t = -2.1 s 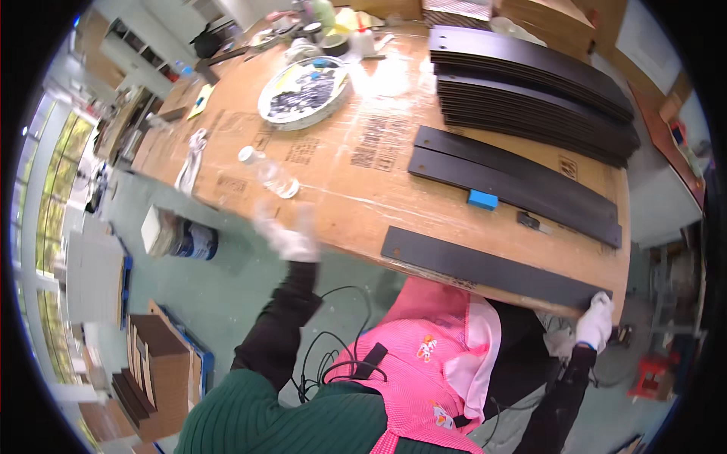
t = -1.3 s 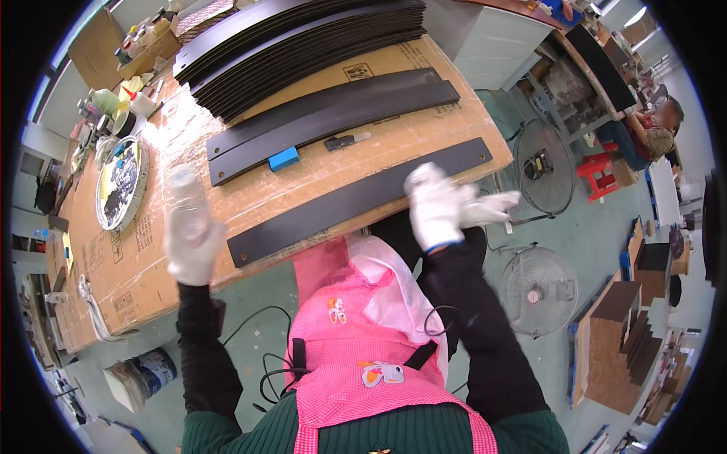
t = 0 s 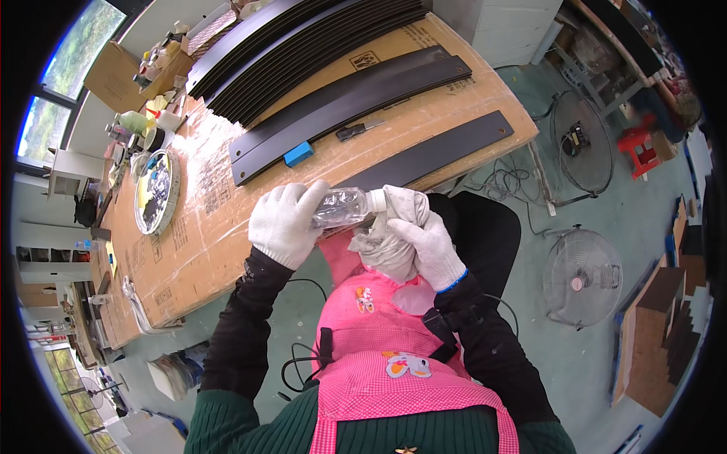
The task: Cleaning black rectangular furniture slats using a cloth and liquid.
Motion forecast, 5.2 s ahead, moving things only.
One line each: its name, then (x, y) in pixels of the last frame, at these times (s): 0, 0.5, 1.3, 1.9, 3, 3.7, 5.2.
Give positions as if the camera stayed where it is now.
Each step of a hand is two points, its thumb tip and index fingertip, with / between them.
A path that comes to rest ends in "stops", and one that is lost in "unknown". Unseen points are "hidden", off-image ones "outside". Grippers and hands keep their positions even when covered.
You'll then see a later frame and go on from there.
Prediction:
clear plastic bottle with white cap: (338, 208) (327, 210) (180, 226) (187, 218) (188, 211) stops
white cleaning cloth: (390, 233) (376, 236) (475, 200) (475, 189) (472, 155) (502, 173) (444, 157)
black rectangular slat: (395, 169) (395, 169) (395, 169) (395, 169) (394, 180) (409, 176) (389, 180)
left hand: (318, 222)/(323, 186) (309, 219)/(312, 191) (198, 211)/(181, 210) (213, 218)/(192, 220) (290, 253)/(276, 221) (288, 256)/(275, 223) (283, 260)/(271, 228)
right hand: (393, 222)/(386, 206) (385, 223)/(373, 196) (477, 162)/(479, 153) (479, 169)/(479, 164) (481, 159)/(481, 153) (495, 128)/(496, 125) (444, 171)/(446, 161)

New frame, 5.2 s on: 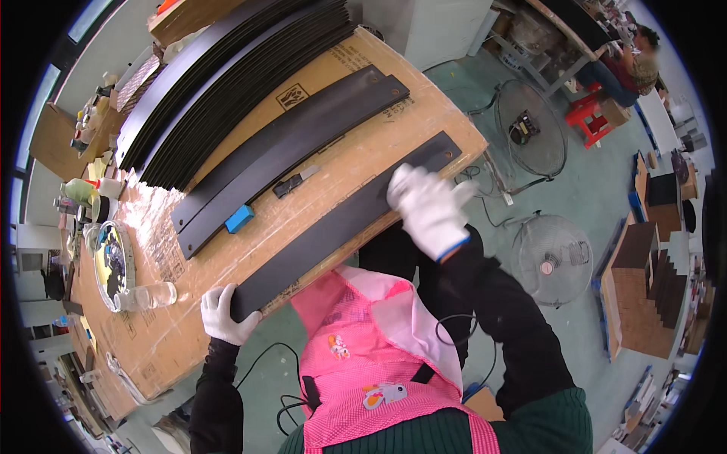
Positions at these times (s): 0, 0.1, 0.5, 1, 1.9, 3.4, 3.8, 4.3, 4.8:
white cleaning cloth: (402, 185) (458, 196) (457, 186) (430, 236) (453, 220) (362, 268) (361, 274) (378, 261) (402, 231)
black rectangular slat: (346, 220) (368, 213) (363, 215) (353, 221) (376, 201) (367, 214) (354, 218) (366, 211) (390, 192)
left hand: (254, 315)/(235, 287) (260, 303)/(242, 274) (258, 304)/(240, 275) (265, 303)/(243, 275) outside (294, 271)/(272, 252) (301, 282)/(272, 252) (301, 284)/(277, 254) (298, 286)/(275, 257)
right hand: (403, 201)/(404, 189) (459, 168)/(463, 164) (463, 167)/(471, 164) (362, 246)/(365, 240) (392, 205)/(398, 201) (295, 270)/(289, 252) (305, 288)/(302, 280) (324, 278)/(322, 269) (325, 266)/(331, 257)

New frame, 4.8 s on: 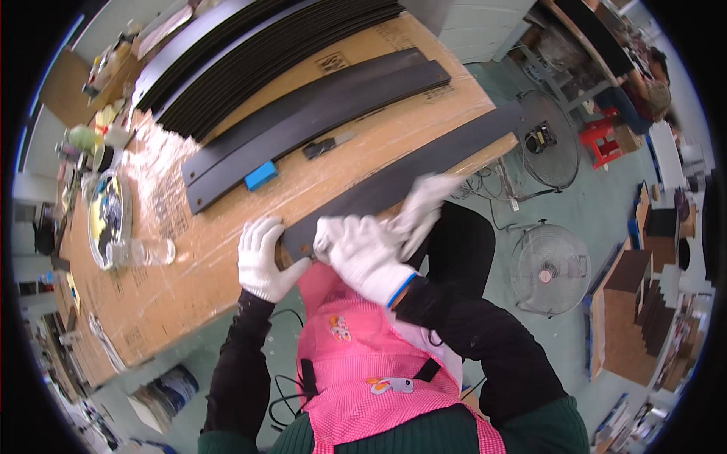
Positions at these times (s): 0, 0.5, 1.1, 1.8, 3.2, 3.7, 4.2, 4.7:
white cleaning cloth: (416, 212) (499, 156) (507, 156) (477, 183) (352, 226) (474, 124) (507, 98) (382, 207)
black rectangular slat: (411, 170) (411, 173) (422, 165) (410, 171) (407, 173) (398, 183) (404, 183) (401, 177)
left hand: (304, 262)/(284, 229) (297, 268)/(279, 235) (294, 269)/(278, 233) (292, 269)/(275, 234) (300, 249)/(281, 220) (304, 268)/(280, 230) (299, 277)/(277, 237) (305, 264)/(280, 230)
right hand: (334, 243)/(340, 234) (437, 155)/(439, 151) (515, 120)/(515, 115) (432, 162)/(431, 161) (284, 239)/(287, 218) (474, 102)/(490, 97) (501, 94)/(509, 89) (319, 201)/(316, 178)

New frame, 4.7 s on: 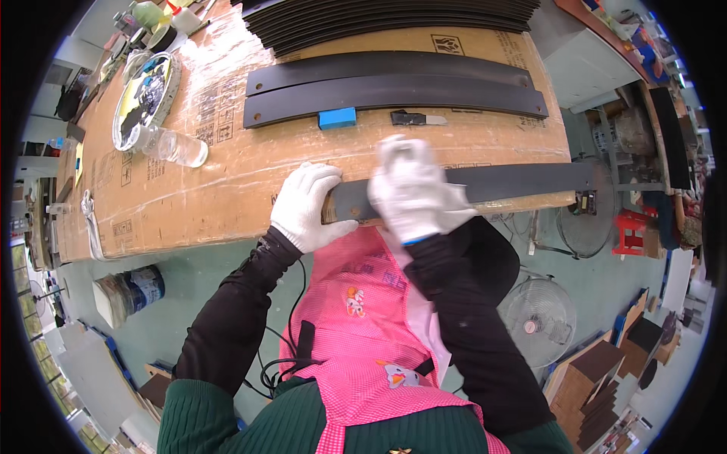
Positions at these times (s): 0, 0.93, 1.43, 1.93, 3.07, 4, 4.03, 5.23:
white cleaning cloth: (445, 202) (610, 189) (495, 310) (518, 287) (413, 253) (526, 167) (548, 172) (507, 179)
black rectangular slat: (477, 184) (492, 197) (480, 178) (474, 228) (460, 212) (429, 191) stops
left hand: (345, 222)/(337, 178) (346, 228)/(338, 180) (338, 224)/(345, 174) (378, 247)/(415, 270) (292, 261)/(329, 288) (273, 217)/(303, 236) (276, 215)/(305, 234) (278, 215)/(308, 243)
right hand: (387, 167)/(396, 144) (592, 163)/(594, 166) (495, 302)/(506, 301) (554, 282)/(551, 271) (362, 253)/(362, 240) (523, 154)/(525, 159) (541, 158)/(545, 163) (517, 184)/(519, 171)

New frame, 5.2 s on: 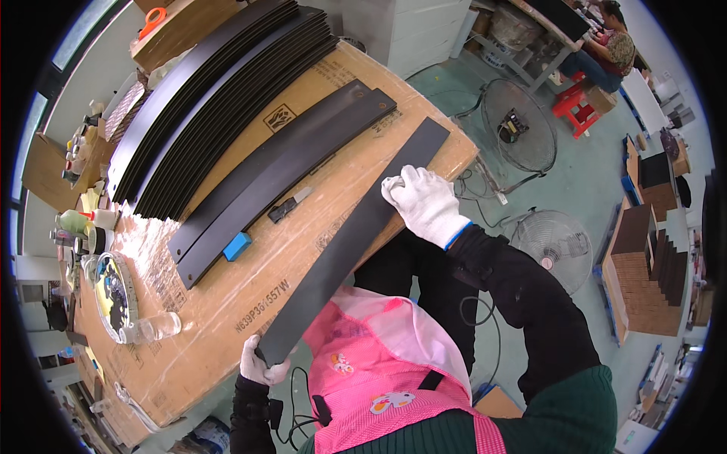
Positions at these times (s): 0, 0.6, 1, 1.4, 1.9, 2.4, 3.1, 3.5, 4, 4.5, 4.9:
clear plastic bottle with white cap: (152, 328) (152, 328) (152, 328) (152, 328) (152, 328) (152, 328) (152, 328) (152, 328) (152, 328) (152, 328) (176, 294)
white cleaning cloth: (398, 187) (372, 198) (409, 143) (418, 126) (384, 170) (435, 151) (341, 273) (419, 165) (389, 165) (419, 155) (414, 156)
black rectangular slat: (354, 238) (356, 246) (363, 244) (362, 246) (378, 242) (394, 229) (396, 210) (387, 227) (345, 255) (335, 233) (335, 233)
left hand: (254, 336)/(289, 343) (257, 333)/(286, 331) (257, 334)/(288, 332) (257, 334)/(289, 330) (275, 318)/(302, 315) (274, 307)/(310, 301) (282, 302)/(312, 305) (283, 305)/(318, 303) (238, 342)/(280, 352) (167, 336)/(147, 345) (194, 293)/(168, 277)
right hand: (409, 184)/(403, 172) (377, 190)/(379, 184) (404, 148)/(405, 139) (415, 139)/(416, 129) (377, 171)/(379, 158) (401, 161)/(405, 159) (333, 274)/(330, 268) (404, 171)/(410, 167) (375, 166)/(382, 160) (402, 160)/(422, 143) (397, 161)/(415, 148)

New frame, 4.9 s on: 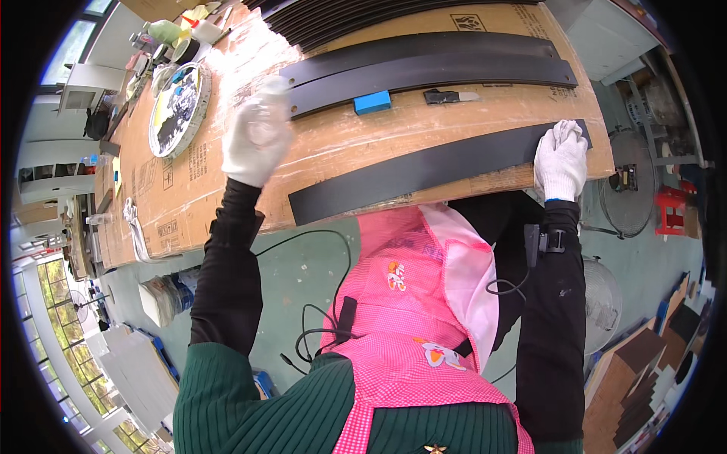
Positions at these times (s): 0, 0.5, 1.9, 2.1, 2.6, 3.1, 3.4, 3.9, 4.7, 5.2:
clear plastic bottle with white cap: (266, 117) (358, 174) (423, 157) (439, 151) (511, 137) (570, 116) (545, 116) (539, 122) (457, 68) (235, 146)
white cleaning cloth: (563, 135) (558, 130) (553, 128) (581, 152) (588, 137) (590, 135) (590, 134) (588, 136) (587, 138) (581, 139)
left hand: (283, 128)/(263, 99) (344, 190)/(350, 155) (400, 177)/(400, 138) (416, 174)/(416, 130) (477, 153)/(476, 119) (534, 126)/(528, 95) (506, 129)/(501, 96) (503, 142)/(493, 103) (439, 104)/(420, 53) (253, 146)/(229, 132)
right hand: (549, 128)/(566, 129) (546, 127)/(564, 127) (541, 128)/(558, 125) (584, 131)/(588, 138) (588, 123)/(598, 131) (589, 124)/(598, 132) (587, 123)/(598, 131) (589, 124)/(598, 131) (591, 122)/(595, 127) (566, 133)/(584, 133)

